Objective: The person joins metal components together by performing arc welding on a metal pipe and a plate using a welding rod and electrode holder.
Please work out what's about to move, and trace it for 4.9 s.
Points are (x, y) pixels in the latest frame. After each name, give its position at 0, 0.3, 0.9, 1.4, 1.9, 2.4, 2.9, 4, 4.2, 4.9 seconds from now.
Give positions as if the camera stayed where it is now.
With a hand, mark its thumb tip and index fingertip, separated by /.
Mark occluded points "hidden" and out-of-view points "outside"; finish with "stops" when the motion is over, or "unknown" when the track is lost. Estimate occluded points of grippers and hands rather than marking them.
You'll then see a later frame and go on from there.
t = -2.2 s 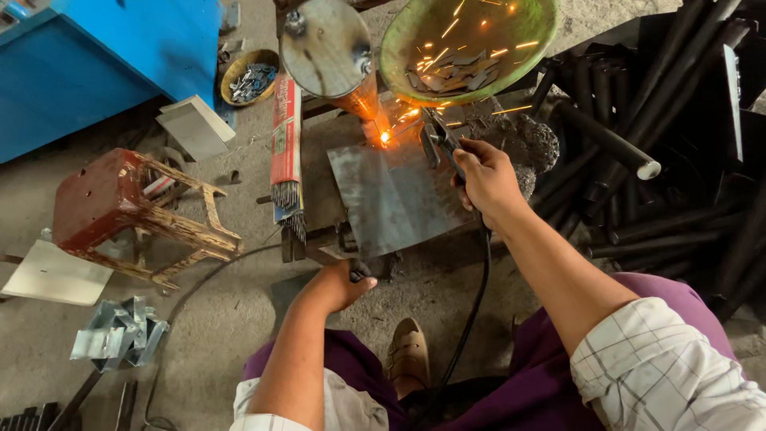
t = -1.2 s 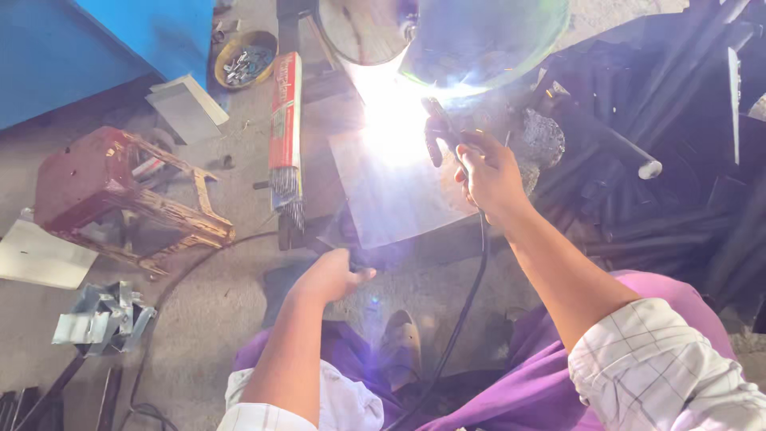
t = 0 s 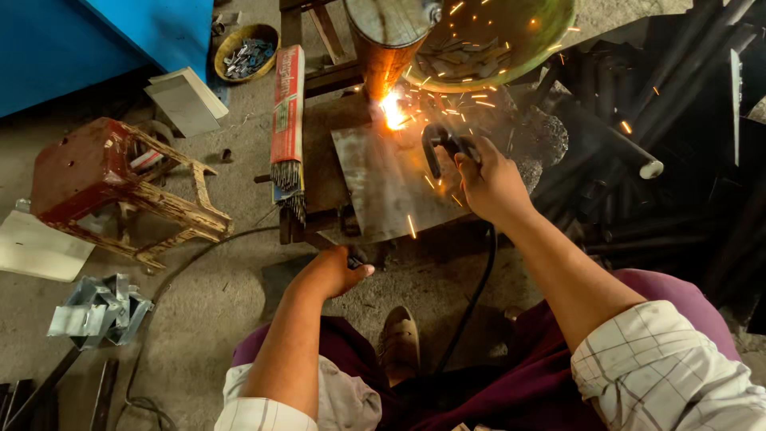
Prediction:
electrode holder with welding rod: (449, 141) (447, 132) (445, 134) (448, 130) (512, 96) (549, 89) (564, 69) (428, 158) stops
steel pipe with attached plate: (388, 42) (388, 42) (388, 42) (388, 42) (365, 52) (337, 12) (162, 90) (161, 229) (164, 231) (171, 228)
left hand: (371, 270)/(349, 266) (371, 270)/(348, 267) (369, 272)/(355, 265) (338, 241)/(329, 232) (384, 111)/(368, 33) (376, 51)/(366, 32) (172, 53)/(134, 55) (206, 214)/(189, 202) stops
right hand: (461, 159)/(462, 144) (464, 157)/(463, 146) (460, 158)/(460, 144) (465, 151)/(468, 134) (527, 111)/(505, 108) (566, 91)/(548, 101) (535, 120)/(583, 71) (418, 209)/(438, 146) stops

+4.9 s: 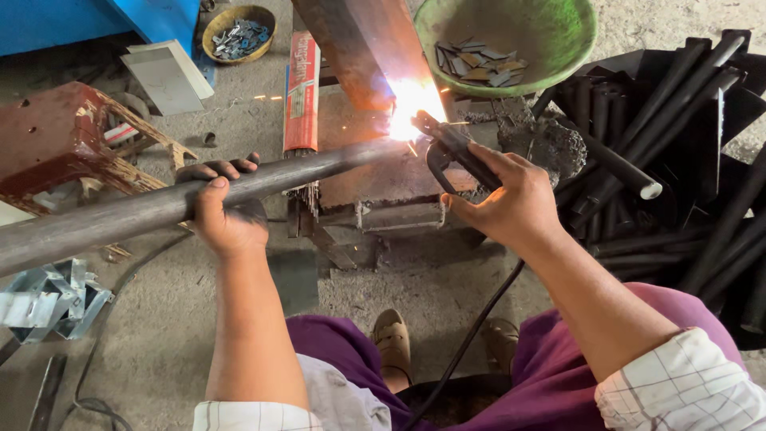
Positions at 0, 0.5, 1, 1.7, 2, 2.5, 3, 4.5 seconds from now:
electrode holder with welding rod: (461, 152) (463, 152) (462, 150) (459, 149) (458, 148) (463, 139) (474, 139) (460, 138)
steel pipe with attached plate: (209, 194) (206, 194) (208, 194) (210, 191) (209, 191) (209, 189) (233, 200) (233, 203)
left hand: (222, 185)/(206, 173) (225, 185)/(209, 174) (225, 183)/(214, 171) (226, 184)/(211, 170) (226, 183)/(211, 171) (228, 178)/(213, 166) (307, 185)/(283, 166) (312, 191)/(289, 172)
right hand: (447, 202)/(473, 142) (451, 200)/(476, 143) (449, 199)/(472, 140) (450, 201)/(475, 143) (450, 198)/(474, 141) (451, 190)/(478, 133) (462, 185)/(488, 130) (455, 183)/(475, 132)

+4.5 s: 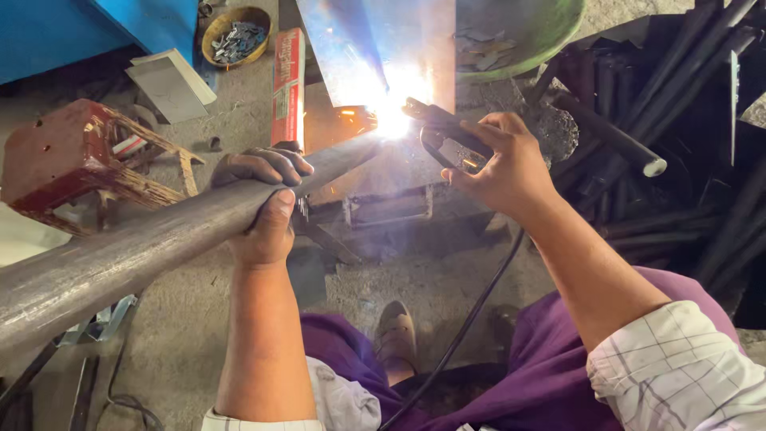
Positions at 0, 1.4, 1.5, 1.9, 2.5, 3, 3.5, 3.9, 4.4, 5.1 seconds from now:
electrode holder with welding rod: (451, 129) (456, 136) (454, 134) (453, 135) (459, 144) (457, 148) (453, 152) stops
steel pipe with attached plate: (227, 208) (228, 197) (229, 192) (228, 182) (234, 156) (235, 146) (235, 136) (237, 131) (231, 140) (227, 140)
left hand: (292, 193)/(271, 176) (305, 176)/(277, 158) (303, 175)/(277, 159) (294, 161)/(269, 147) (302, 138)/(283, 125) (302, 129)/(286, 118) (300, 120)/(279, 108) (294, 114)/(273, 107) (281, 120)/(260, 114) (275, 120)/(257, 115)
right hand: (448, 176)/(466, 122) (452, 178)/(466, 130) (452, 180)/(466, 131) (450, 184)/(466, 136) (452, 190)/(463, 130) (449, 195)/(463, 132) (445, 198)/(466, 139) (443, 195)/(463, 139) (444, 194)/(466, 142) (443, 195)/(466, 144)

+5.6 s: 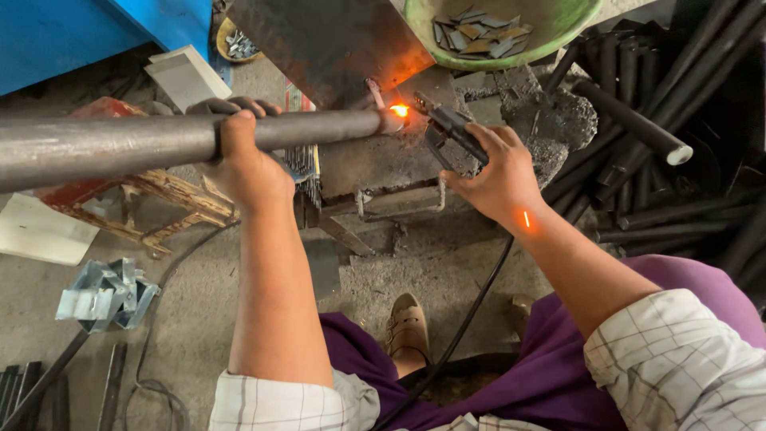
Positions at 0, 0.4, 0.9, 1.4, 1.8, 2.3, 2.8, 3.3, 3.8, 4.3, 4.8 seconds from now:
electrode holder with welding rod: (456, 129) (456, 132) (446, 154) (401, 191) (392, 170) (392, 169) (391, 167) (384, 169) (394, 168) stops
steel pipe with attached plate: (209, 136) (210, 145) (236, 202) stops
left hand: (245, 113)/(228, 112) (247, 124)/(228, 120) (213, 210)/(203, 198) (191, 220)/(193, 216) stops
right hand: (446, 176)/(471, 124) (443, 179)/(468, 125) (446, 180)/(447, 152) (431, 227)/(405, 188) (421, 206)/(400, 167) (422, 205)/(398, 167) (422, 205)/(399, 169) (418, 209)/(397, 171) (423, 202)/(402, 167) stops

